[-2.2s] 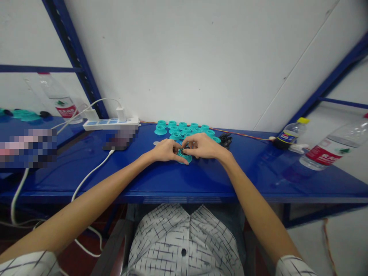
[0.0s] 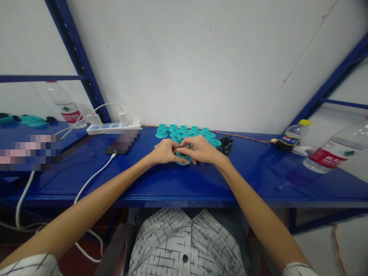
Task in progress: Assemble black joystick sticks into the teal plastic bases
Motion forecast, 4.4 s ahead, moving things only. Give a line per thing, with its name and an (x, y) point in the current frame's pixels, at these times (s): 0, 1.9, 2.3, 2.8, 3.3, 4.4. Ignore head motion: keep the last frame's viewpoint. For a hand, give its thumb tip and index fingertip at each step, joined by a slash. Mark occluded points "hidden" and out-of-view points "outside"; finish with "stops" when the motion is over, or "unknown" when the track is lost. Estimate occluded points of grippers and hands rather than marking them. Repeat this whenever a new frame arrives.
teal plastic base: (183, 159) hidden (164, 141) (163, 141) (163, 141) hidden
black joystick stick: (184, 150) hidden (160, 134) stops
teal plastic base: (162, 133) hidden hidden hidden (159, 128) (166, 159)
right hand: (177, 151)/(181, 154) (183, 137)/(183, 139) (182, 138)/(189, 147) (183, 137)/(193, 149) (184, 139)/(192, 149) (179, 154)/(182, 155)

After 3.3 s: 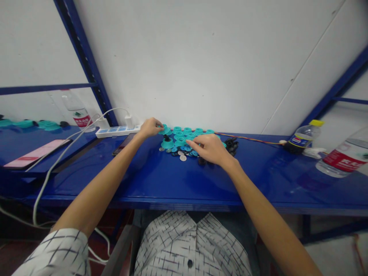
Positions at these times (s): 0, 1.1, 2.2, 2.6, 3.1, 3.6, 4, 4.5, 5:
teal plastic base: (164, 130) (171, 161) (176, 161) (177, 160) (182, 162) stops
small silver metal disc: (183, 158) hidden (183, 151) (186, 150) (181, 156) stops
left hand: (163, 129)/(163, 128) (170, 163)/(171, 159) (182, 151)/(182, 151) (174, 163)/(176, 153) (181, 169)/(177, 162) (181, 170)/(180, 161) (181, 170)/(178, 163) (174, 155)/(176, 148) (172, 154)/(172, 147)
right hand: (188, 142)/(197, 152) (184, 157)/(187, 158) (184, 149)/(184, 153) (186, 149)/(183, 147) (181, 154)/(182, 156) (182, 155)/(182, 157) (184, 156)/(181, 157) (187, 148)/(184, 150) (187, 146)/(188, 150)

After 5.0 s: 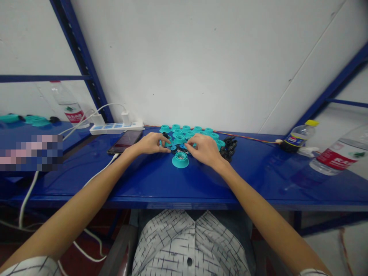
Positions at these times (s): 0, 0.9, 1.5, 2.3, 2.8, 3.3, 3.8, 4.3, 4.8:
small black ring: hidden (176, 146) (178, 142) (184, 144) (184, 144) (184, 146) (184, 146) (188, 142) (189, 142)
small blue insert: hidden hidden hidden (184, 144) (184, 145) (183, 146) (180, 148) (179, 148) (181, 153)
left hand: (171, 152)/(171, 145) (172, 146)/(172, 148) (176, 142)/(175, 143) (183, 146)/(185, 145) (184, 149)/(186, 146) (184, 150)/(186, 149) (182, 151)/(184, 150) (180, 150)/(179, 149) (182, 154)/(181, 154)
right hand: (187, 144)/(188, 148) (185, 148)/(189, 152) (186, 145)/(188, 147) (189, 144)/(184, 143) (189, 144)/(184, 145) (188, 146)/(183, 146) (186, 146)/(183, 146) (192, 142)/(188, 141) (193, 141)/(189, 141)

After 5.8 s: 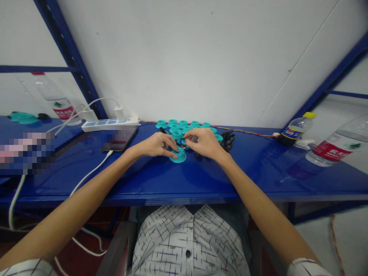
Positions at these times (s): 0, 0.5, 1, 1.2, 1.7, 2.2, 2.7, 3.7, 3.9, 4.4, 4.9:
small black ring: (183, 141) (179, 145) (179, 148) (179, 148) (179, 149) (179, 150) (179, 150) (179, 150) (179, 150) hidden hidden
black joystick stick: hidden hidden hidden hidden hidden hidden hidden (192, 138) (188, 140) (182, 145) (182, 146)
left hand: (176, 159)/(178, 153) (177, 158)/(178, 142) (178, 158)/(176, 150) (177, 158)/(177, 152) (176, 158)/(178, 151) (177, 158)/(179, 150) (176, 142)/(174, 136) (172, 142)/(171, 142) (174, 144)/(174, 141) (178, 160)/(178, 150) (180, 160)/(178, 152)
right hand: (188, 141)/(183, 140) (184, 146)/(179, 146) (183, 147)/(179, 149) (182, 147)/(179, 149) (184, 147)/(178, 146) (186, 140)/(183, 140) (198, 135)/(199, 137) (191, 138)/(188, 136) (184, 142)/(184, 140) (180, 147)/(177, 146) (181, 147)/(176, 149)

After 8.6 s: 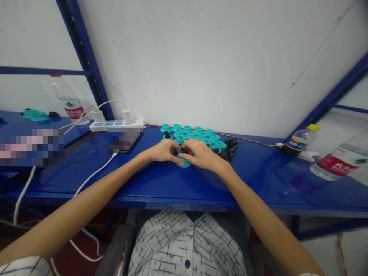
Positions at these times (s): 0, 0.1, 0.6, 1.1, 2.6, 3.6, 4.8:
right hand: (181, 154)/(184, 154) (181, 154)/(184, 154) (179, 153)/(182, 152) (183, 152)/(185, 154) (183, 148)/(193, 155) (184, 153)/(186, 154) (187, 157)/(183, 154)

